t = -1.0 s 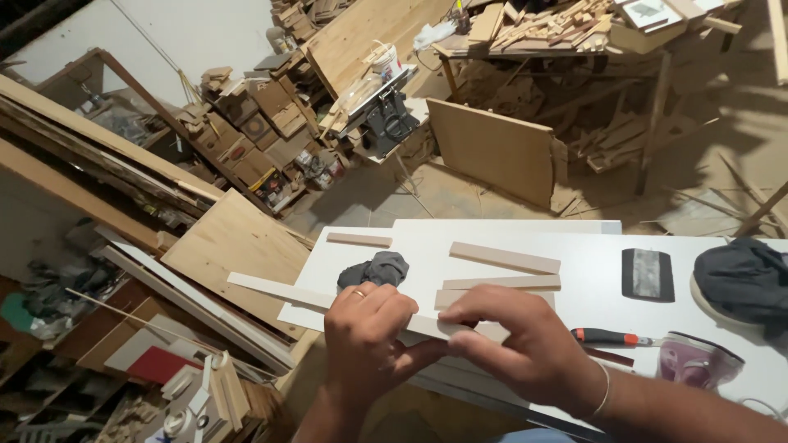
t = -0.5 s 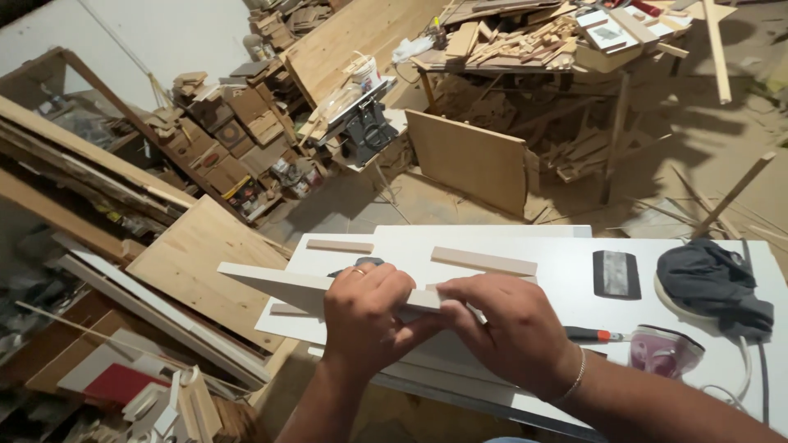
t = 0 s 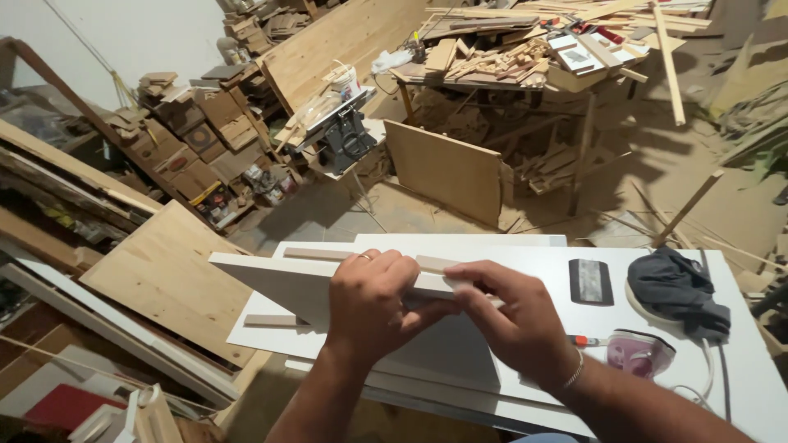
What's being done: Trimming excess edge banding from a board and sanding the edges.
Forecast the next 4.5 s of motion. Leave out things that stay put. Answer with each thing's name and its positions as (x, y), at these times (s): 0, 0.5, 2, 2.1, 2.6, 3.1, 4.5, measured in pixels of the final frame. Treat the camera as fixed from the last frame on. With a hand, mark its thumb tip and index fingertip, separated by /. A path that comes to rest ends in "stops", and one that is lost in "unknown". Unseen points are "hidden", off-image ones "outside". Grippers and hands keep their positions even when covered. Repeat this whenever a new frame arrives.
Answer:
large pale laminated board: (367, 320) (373, 303) (367, 290) (365, 290) (366, 293) (377, 296) (404, 302)
white sanding block with dark red sandpaper: (554, 364) (545, 369) (543, 306) (534, 272) (544, 282) (526, 288) (542, 375)
left hand: (462, 306)/(403, 293) (481, 276)/(440, 282) (472, 287)/(423, 263) (471, 287)/(422, 263) (471, 287)/(420, 263) (479, 289)/(426, 265) (491, 256)/(460, 275)
right hand: (459, 291)/(446, 277) (528, 383)/(533, 353) (534, 313)/(544, 286) (527, 301)/(546, 266) (530, 306)/(557, 282) (518, 313)/(535, 280) (545, 383)/(540, 369)

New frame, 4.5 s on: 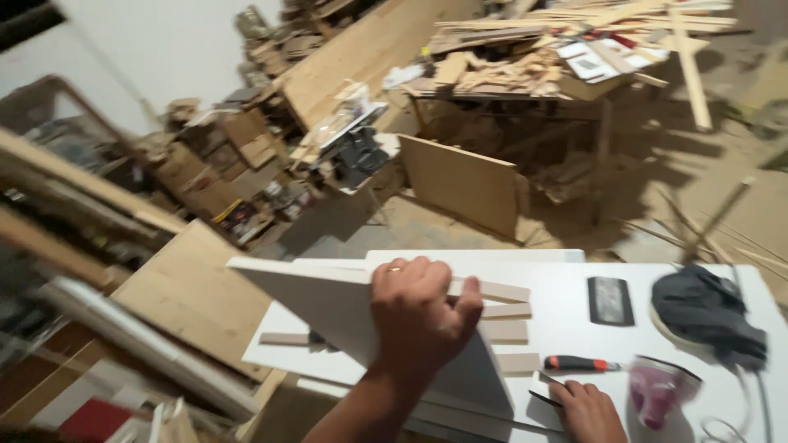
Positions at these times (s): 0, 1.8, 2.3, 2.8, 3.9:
large pale laminated board: (382, 330) outside (367, 262) (390, 301) (351, 258)
white sanding block with dark red sandpaper: (554, 396) (512, 383) (512, 383) hidden hidden
right hand: (557, 406)/(551, 390) outside (432, 310)/(452, 298) (458, 297)/(466, 304) (421, 364)/(432, 362)

